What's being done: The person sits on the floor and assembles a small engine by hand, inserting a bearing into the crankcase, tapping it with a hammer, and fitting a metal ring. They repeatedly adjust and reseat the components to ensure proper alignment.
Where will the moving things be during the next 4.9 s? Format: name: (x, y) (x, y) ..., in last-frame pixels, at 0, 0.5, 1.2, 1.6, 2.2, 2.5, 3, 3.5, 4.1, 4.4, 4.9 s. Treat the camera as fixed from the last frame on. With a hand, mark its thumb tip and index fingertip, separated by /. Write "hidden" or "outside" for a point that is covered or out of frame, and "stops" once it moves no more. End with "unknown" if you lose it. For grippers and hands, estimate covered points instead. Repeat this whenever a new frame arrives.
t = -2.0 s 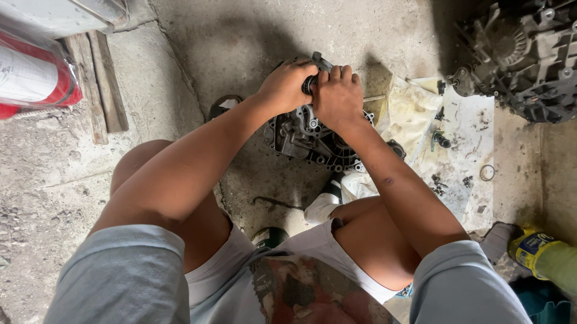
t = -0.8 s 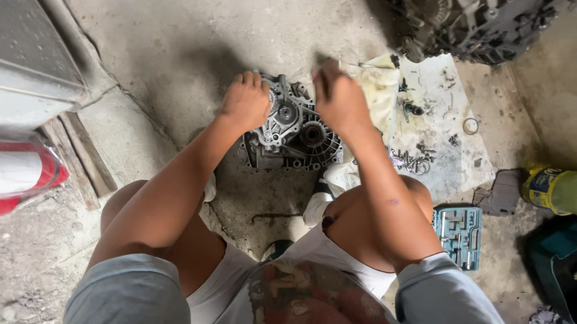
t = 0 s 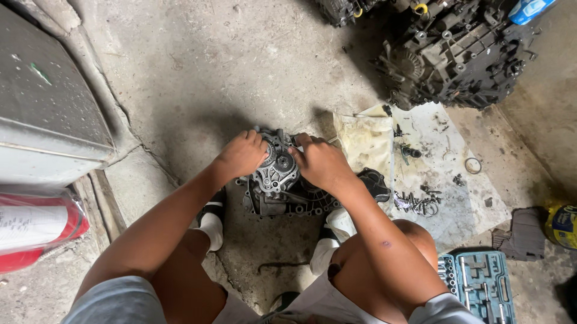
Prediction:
left hand: (266, 155)/(255, 145) (270, 148)/(254, 163) (262, 157)/(254, 148) (265, 156)/(250, 150) (261, 159)/(249, 149) (264, 158)/(249, 150) (266, 159)/(248, 149) (261, 159)/(256, 147) (262, 157)/(250, 149) (263, 157)/(249, 148) (261, 160)/(255, 152)
right hand: (289, 149)/(299, 145) (288, 150)/(299, 152) (292, 162)/(301, 161) (277, 163)/(280, 151) (273, 165)/(274, 145) (273, 163)/(276, 148) (273, 163)/(277, 151) stops

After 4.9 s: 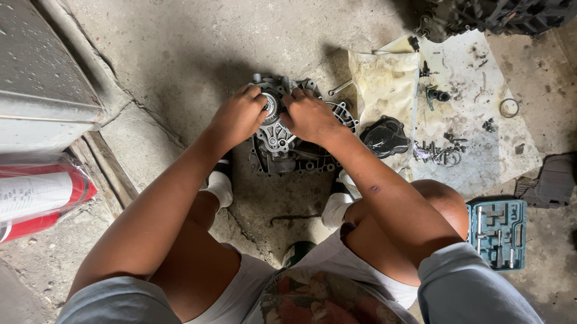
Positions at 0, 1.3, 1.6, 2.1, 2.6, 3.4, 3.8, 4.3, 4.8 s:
left hand: (266, 114)/(259, 106) (266, 114)/(256, 101) (257, 115)/(254, 98) (252, 115)/(255, 95) (256, 115)/(257, 100) stops
right hand: (284, 118)/(289, 103) (278, 114)/(274, 100) (270, 117)/(273, 94) (266, 114)/(266, 90) (273, 117)/(259, 95) (274, 118)/(258, 96) (270, 114)/(260, 95) (269, 113)/(265, 94) (266, 113)/(273, 96)

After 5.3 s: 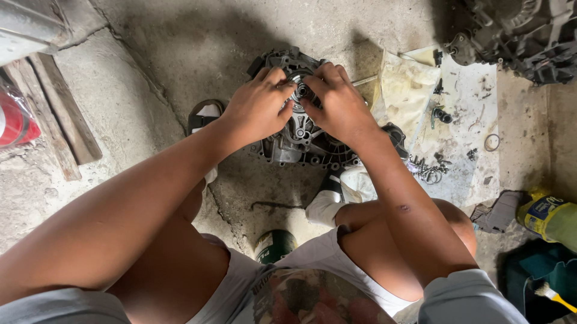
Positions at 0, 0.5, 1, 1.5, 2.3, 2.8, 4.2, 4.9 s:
left hand: (290, 104)/(290, 87) (289, 105)/(287, 92) (291, 104)/(284, 95) (291, 106)/(285, 95) (288, 107)/(291, 86) (309, 96)/(297, 83) (257, 110)/(255, 111) (259, 112)/(258, 112)
right hand: (305, 104)/(307, 79) (304, 107)/(308, 81) (307, 107)/(302, 81) (308, 106)/(302, 80) (304, 106)/(313, 83) (315, 109)/(308, 89) (310, 104)/(300, 81) (308, 106)/(298, 81)

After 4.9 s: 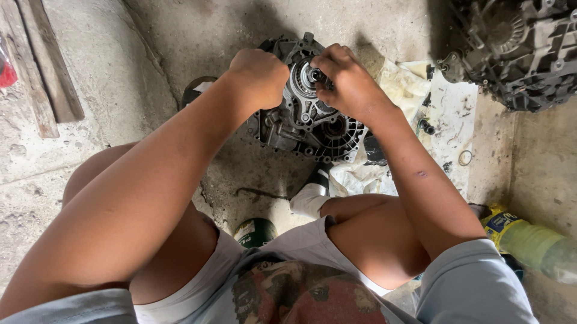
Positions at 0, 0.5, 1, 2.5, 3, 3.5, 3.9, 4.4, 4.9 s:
small steel hex nut: (316, 75) (317, 78) (316, 76) (315, 75) (317, 73) (316, 76) (316, 74) (318, 72) (329, 66)
left hand: (267, 88)/(266, 89) (271, 86)/(271, 87) (292, 81)/(297, 79) (294, 83)/(299, 79) (298, 83)/(301, 79) (296, 81)/(300, 76) (296, 82)/(302, 80) (296, 81)/(301, 80) (300, 92)/(304, 53)
right hand: (318, 90)/(312, 62) (318, 90)/(311, 63) (317, 89)/(313, 63) (316, 88)/(317, 69) (314, 85)/(325, 63) (319, 89)/(316, 61) (317, 86)/(323, 65) (317, 89)/(320, 62) (329, 75)/(332, 59)

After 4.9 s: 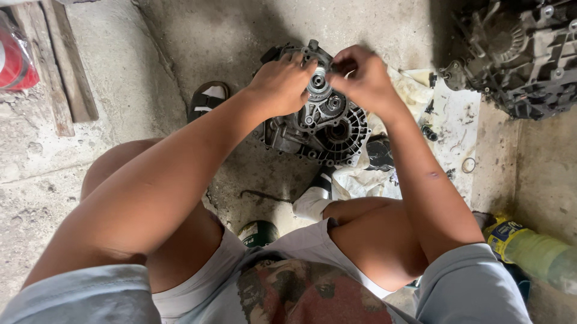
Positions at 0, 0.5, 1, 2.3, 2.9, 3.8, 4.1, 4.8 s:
small steel hex nut: (332, 71) (337, 72) (327, 76) (405, 67) (421, 61) (429, 58) (418, 66) (424, 62)
left hand: (304, 96)/(308, 59) (309, 100)/(316, 63) (309, 102)/(308, 52) (361, 80)/(402, 70) (384, 94)/(418, 64) (386, 78)/(425, 54) (359, 76)/(407, 69) (394, 100)/(417, 65)
right hand: (332, 80)/(335, 65) (334, 85)/(334, 64) (327, 85)/(321, 69) (409, 87)/(407, 51) (420, 81)/(425, 47) (440, 71)/(432, 42) (424, 82)/(417, 55) (417, 78)/(427, 48)

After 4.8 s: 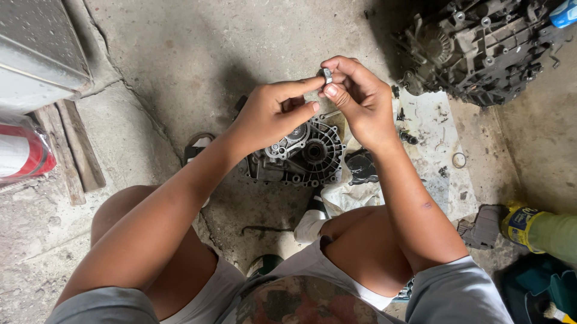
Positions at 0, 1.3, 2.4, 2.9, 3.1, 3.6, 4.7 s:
small steel hex nut: (326, 76) (312, 87) (316, 86) (326, 80) (324, 82) (322, 85) (314, 83)
left hand: (315, 109)/(325, 79) (304, 84)/(311, 89) (305, 88)/(306, 93) (301, 87)/(305, 67) (304, 106)/(322, 87) (305, 108)/(318, 90) (306, 90)/(313, 87)
right hand: (326, 88)/(325, 65) (310, 100)/(308, 73) (316, 97)/(314, 75) (336, 88)/(320, 71) (335, 89)/(318, 75) (330, 94)/(319, 80) (314, 97)/(312, 74)

